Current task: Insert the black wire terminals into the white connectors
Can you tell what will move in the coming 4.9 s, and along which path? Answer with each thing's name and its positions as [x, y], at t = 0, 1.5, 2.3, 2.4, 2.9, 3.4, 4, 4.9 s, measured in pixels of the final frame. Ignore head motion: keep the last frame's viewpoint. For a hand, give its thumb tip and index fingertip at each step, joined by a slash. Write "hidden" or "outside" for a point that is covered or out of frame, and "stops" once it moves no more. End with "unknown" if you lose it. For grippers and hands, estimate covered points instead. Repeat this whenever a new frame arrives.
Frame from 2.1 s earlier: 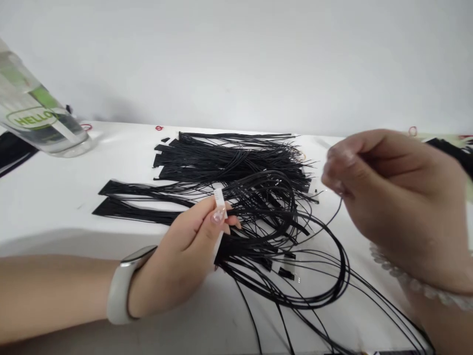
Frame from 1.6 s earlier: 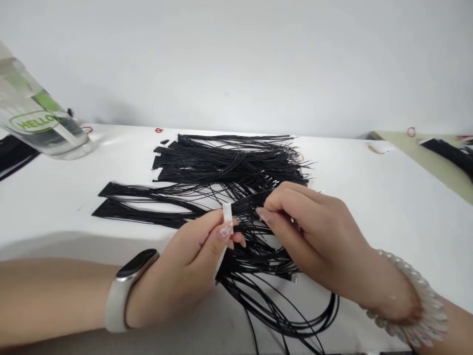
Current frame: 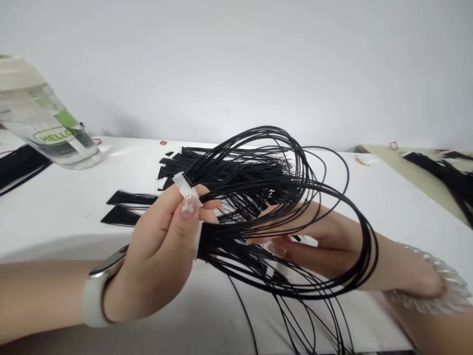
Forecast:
white connectors with black wire harness: hidden [220, 214] [226, 218] [226, 218] [226, 218] [231, 223] [232, 225] [227, 215]
single black wire: [265, 242] [333, 163] [267, 222] [267, 223] [264, 220] [253, 227] [251, 228] hidden
right hand: [274, 245]/[258, 246] [349, 151]/[344, 139] [276, 228]/[278, 237] [276, 228]/[277, 237] [277, 228]/[275, 235] [267, 233]/[260, 235] [268, 233]/[262, 240] [270, 280]/[300, 285]

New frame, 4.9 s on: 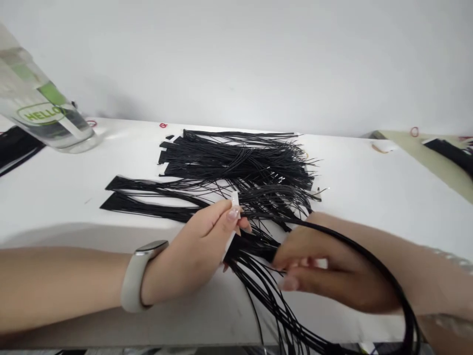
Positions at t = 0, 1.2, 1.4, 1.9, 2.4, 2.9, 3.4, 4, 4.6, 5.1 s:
white connectors with black wire harness: [236, 204] [238, 211] [236, 209] [235, 208] [236, 210] [241, 218] [245, 222] [245, 218] [223, 201] [227, 202]
single black wire: hidden [387, 157] [289, 204] [288, 202] [284, 202] [262, 220] [259, 225] [264, 219] hidden hidden
single black wire: hidden hidden hidden hidden hidden hidden hidden hidden [252, 247] [286, 232]
left hand: [240, 206]/[241, 229] [237, 218]/[243, 239] [240, 215]/[243, 235] [240, 213]/[242, 233] [240, 216]/[244, 235] [247, 225]/[243, 247] [250, 228]/[248, 252] [250, 226]/[246, 250] [228, 206]/[237, 220] [231, 208]/[239, 220]
right hand: [287, 276]/[318, 280] [374, 133]/[375, 99] [294, 205]/[298, 210] [294, 209]/[308, 219] [291, 209]/[307, 222] [275, 222]/[274, 233] [278, 232]/[288, 245] [277, 221]/[287, 233] [262, 249]/[293, 269] [299, 226]/[309, 238]

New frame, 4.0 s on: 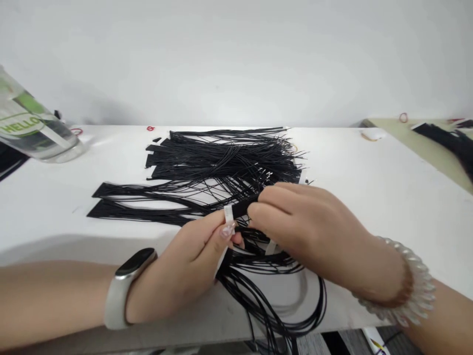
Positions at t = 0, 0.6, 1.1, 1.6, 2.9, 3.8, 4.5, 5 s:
white connectors with black wire harness: [229, 216] [205, 201] [210, 201] [216, 202] [221, 205] [217, 201] [216, 200] [214, 204]
single black wire: hidden [236, 244] [272, 227] hidden [244, 213] hidden hidden hidden
single black wire: hidden hidden hidden hidden hidden hidden [235, 247] [239, 233]
left hand: [233, 223]/[231, 248] [210, 205]/[221, 219] [213, 207]/[223, 219] [221, 205]/[227, 228] [224, 208]/[233, 232] [220, 202]/[225, 227] [218, 206]/[224, 222] [217, 210]/[225, 228]
right hand: [260, 217]/[271, 228] [244, 246]/[276, 263] [283, 220]/[294, 231] unknown

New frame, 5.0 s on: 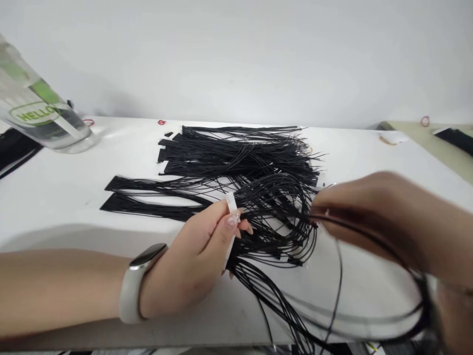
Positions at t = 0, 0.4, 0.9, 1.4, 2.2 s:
white connectors with black wire harness: [231, 204] [237, 207] [238, 209] [241, 213] [241, 215]
single black wire: [257, 236] [262, 224] [267, 209] [268, 207] [266, 217]
left hand: [235, 211]/[242, 229] [240, 215]/[242, 237] [244, 214]/[249, 233] [245, 219]/[255, 239] [245, 221]/[254, 242]

